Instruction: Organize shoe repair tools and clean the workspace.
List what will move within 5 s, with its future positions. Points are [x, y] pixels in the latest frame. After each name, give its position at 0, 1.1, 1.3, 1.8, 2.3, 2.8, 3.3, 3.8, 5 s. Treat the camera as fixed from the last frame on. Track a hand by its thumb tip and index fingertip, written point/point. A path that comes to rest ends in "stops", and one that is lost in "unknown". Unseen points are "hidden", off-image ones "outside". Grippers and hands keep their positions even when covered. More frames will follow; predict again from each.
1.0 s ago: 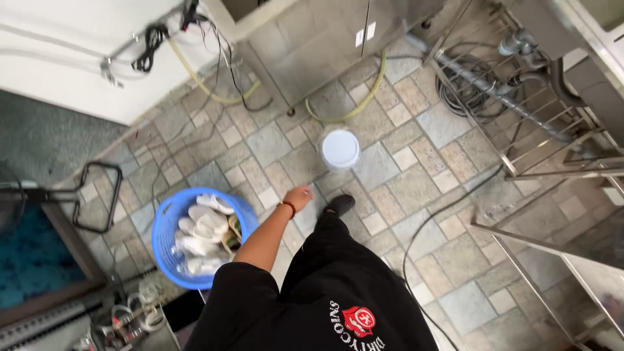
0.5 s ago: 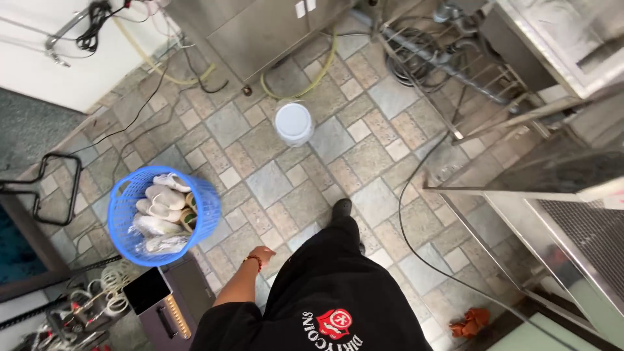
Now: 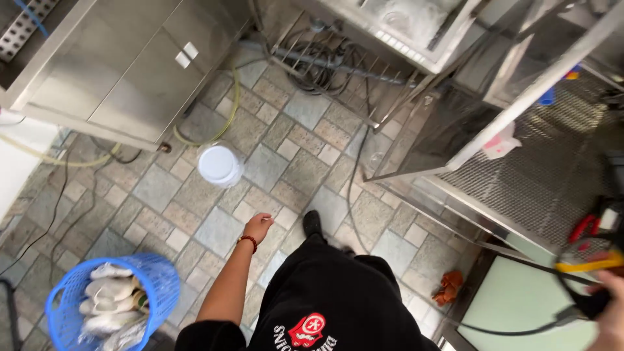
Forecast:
black spray gun with yellow trigger: [591, 265] outside outside outside outside outside stops
red-handled end-cutting pliers: [586, 225] [586, 225] [586, 225] [586, 225] [586, 225] [586, 225] [586, 225] [581, 215] [581, 257]
left hand: [271, 222]/[268, 220] [305, 270]/[303, 268] [306, 271]/[302, 268] [313, 283]/[309, 278] [320, 275]/[314, 268] [315, 283]/[302, 280] [315, 265]/[307, 259] [318, 263]/[311, 258] [561, 274]/[562, 270]
right hand: [582, 283]/[588, 274] outside [605, 210]/[603, 208] [572, 208]/[602, 209] outside outside [605, 212]/[616, 215] [568, 218]/[596, 219] [595, 282]/[606, 266]

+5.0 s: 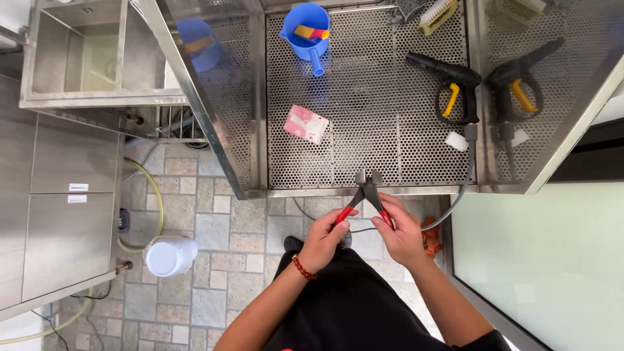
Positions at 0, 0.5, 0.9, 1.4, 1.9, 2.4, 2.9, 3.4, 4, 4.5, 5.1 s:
red-handled end-cutting pliers: [367, 196] [325, 198] [282, 222] [272, 222] [223, 288] outside outside outside outside outside outside
small white sponge: [456, 141] [456, 141] [409, 135] [359, 128] [400, 93] hidden hidden hidden hidden hidden hidden
left hand: [350, 225]/[359, 216] [320, 222]/[324, 210] [278, 243]/[281, 233] [276, 244]/[278, 234] [259, 284]/[251, 275] outside outside outside outside outside outside
right hand: [372, 219]/[373, 199] [376, 176]/[380, 158] [440, 145]/[447, 126] [361, 126]/[363, 119] [361, 109]/[368, 98] outside outside outside outside outside outside

